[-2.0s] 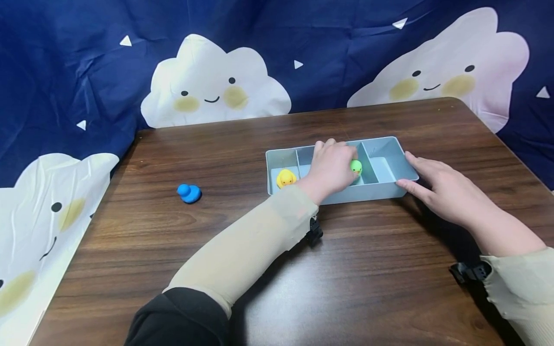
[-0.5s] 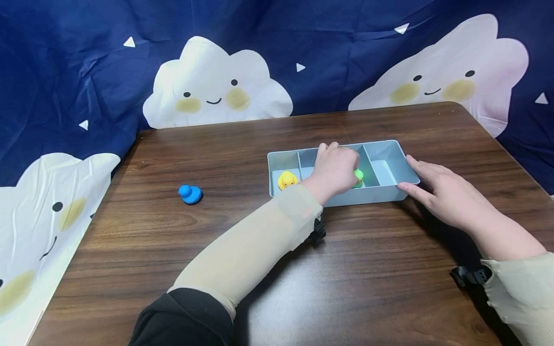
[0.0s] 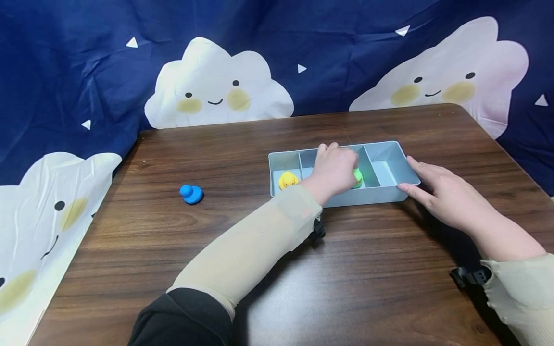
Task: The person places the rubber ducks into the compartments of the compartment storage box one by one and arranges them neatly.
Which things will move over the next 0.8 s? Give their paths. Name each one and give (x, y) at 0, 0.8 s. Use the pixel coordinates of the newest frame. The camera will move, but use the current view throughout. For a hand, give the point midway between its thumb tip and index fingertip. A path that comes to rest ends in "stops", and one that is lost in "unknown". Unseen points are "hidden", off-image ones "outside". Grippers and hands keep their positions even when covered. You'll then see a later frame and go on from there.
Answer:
left hand: (358, 178) (242, 120)

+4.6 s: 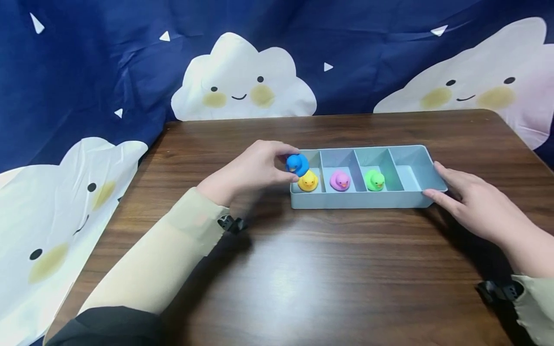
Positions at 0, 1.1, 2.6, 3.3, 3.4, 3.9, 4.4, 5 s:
blue rubber duck: (298, 164) (377, 164) (423, 167) (421, 174) (421, 174) (421, 175) stops
left hand: (306, 167) (386, 167) (431, 171) (428, 178) stops

